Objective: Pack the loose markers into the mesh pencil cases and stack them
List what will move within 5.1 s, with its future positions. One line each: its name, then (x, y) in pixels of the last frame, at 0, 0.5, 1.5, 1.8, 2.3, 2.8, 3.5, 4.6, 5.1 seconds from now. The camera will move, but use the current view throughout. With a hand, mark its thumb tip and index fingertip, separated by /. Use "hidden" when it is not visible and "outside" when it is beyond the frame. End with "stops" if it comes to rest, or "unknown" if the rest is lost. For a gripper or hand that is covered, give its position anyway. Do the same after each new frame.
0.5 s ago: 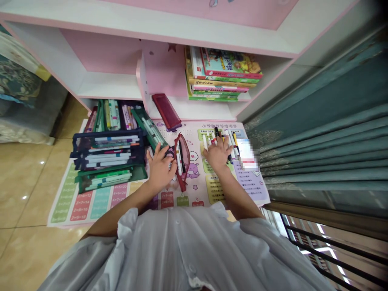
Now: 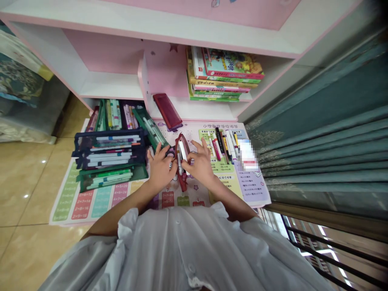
white marker with yellowish trim: (212, 147) (212, 147) (211, 145) (207, 147) (181, 153) hidden hidden hidden hidden
left hand: (175, 161)/(174, 164) (175, 161)/(175, 164) (174, 160)/(174, 164) (174, 161)/(174, 164) (174, 161)/(174, 164) (174, 161)/(174, 164) (177, 163)/(180, 166) (159, 165)/(156, 167) (160, 167)/(157, 169)
right hand: (184, 161)/(187, 165) (179, 161)/(183, 162) (210, 147)/(212, 149) (205, 148)/(205, 152) (183, 158)/(186, 162) (190, 155)/(187, 156) (184, 166)/(183, 170) (159, 172)/(166, 169) (164, 163)/(166, 169)

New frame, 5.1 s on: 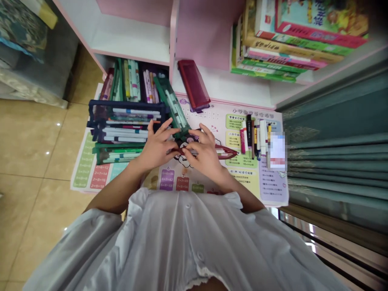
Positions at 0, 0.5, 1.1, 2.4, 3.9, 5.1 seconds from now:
right hand: (186, 148)/(187, 154) (187, 148)/(188, 154) (190, 148)/(191, 153) (194, 148)/(197, 155) (204, 146)/(206, 153) (210, 146)/(212, 153)

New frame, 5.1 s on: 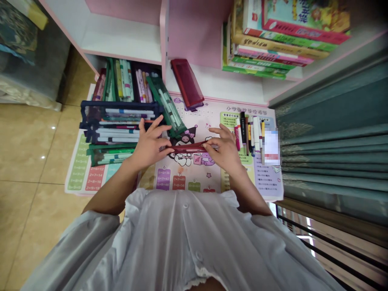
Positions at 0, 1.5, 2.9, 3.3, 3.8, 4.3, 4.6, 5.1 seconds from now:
red mesh pencil case: (199, 147) (199, 147) (199, 147) (200, 147) (200, 146) (195, 148) (193, 143) (131, 101)
left hand: (174, 148)/(168, 150) (174, 148)/(167, 149) (172, 148)/(167, 149) (172, 147)/(167, 149) (171, 147)/(167, 148) (168, 151)/(167, 148) (163, 141)/(162, 141) (81, 83)/(80, 92)
right hand: (204, 144)/(207, 150) (217, 143)/(217, 147) (228, 142)/(229, 147) (230, 142)/(230, 147) (232, 141)/(232, 145) (220, 146)/(219, 146) (220, 142)/(219, 142) (163, 95)/(165, 96)

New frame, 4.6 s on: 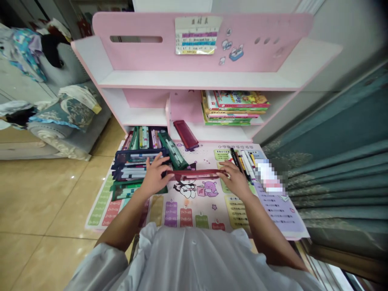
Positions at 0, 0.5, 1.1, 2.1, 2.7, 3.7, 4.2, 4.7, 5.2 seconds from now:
red mesh pencil case: (195, 175) (150, 148) (143, 146) (148, 145) (149, 144) (164, 147) (152, 146) (141, 148) (140, 152)
green mesh pencil case: (172, 151) (172, 151) (172, 151) (172, 152) (172, 152) (181, 154) stops
left hand: (171, 174)/(170, 174) (123, 141)/(122, 146) (120, 139)/(119, 145) (141, 143)/(139, 141) (142, 143)/(139, 141) (146, 148)/(143, 143) (137, 141)/(135, 141) (128, 141)/(125, 140) (136, 149)/(132, 147)
right hand: (217, 173)/(217, 174) (170, 143)/(171, 143) (158, 135)/(163, 138) (169, 160)/(178, 152) (170, 161)/(177, 158) (182, 151)/(182, 141) (168, 147)/(168, 143) (148, 150)/(149, 144) (140, 155)/(150, 141)

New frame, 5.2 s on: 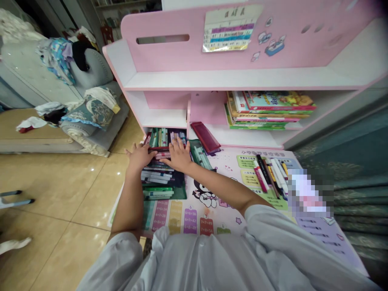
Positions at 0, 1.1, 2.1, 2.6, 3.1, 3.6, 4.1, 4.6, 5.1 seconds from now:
red mesh pencil case: (206, 137) (204, 135) (216, 142) (227, 183) (224, 190) (234, 188) (230, 189) (235, 192) (235, 191)
left hand: (156, 151)/(151, 148) (160, 148)/(155, 145) (182, 152)/(177, 144) (198, 180)/(198, 178) (200, 191)/(199, 193) (201, 191)/(201, 194) (201, 192)/(201, 196) (202, 196)/(201, 196) (204, 197)/(202, 197)
right hand: (160, 158)/(169, 143) (203, 146)/(209, 142) (236, 151)/(232, 153) (251, 183)/(246, 184) (243, 189)/(241, 188) (202, 197)/(207, 198) (203, 194)/(203, 196) (206, 192)/(207, 198) (208, 193)/(208, 199)

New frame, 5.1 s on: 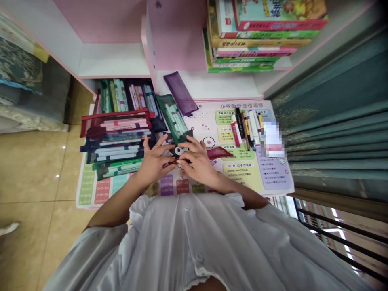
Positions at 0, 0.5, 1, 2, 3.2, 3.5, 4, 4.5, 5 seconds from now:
red mesh pencil case: (206, 155) (206, 155) (200, 155) (195, 157) stops
right hand: (180, 159)/(181, 165) (181, 160)/(182, 166) (184, 157)/(186, 164) (191, 156)/(193, 162) (200, 153)/(201, 159) (202, 152)/(203, 158) (207, 151)/(207, 157) (209, 151)/(209, 156) (212, 151)/(213, 156)

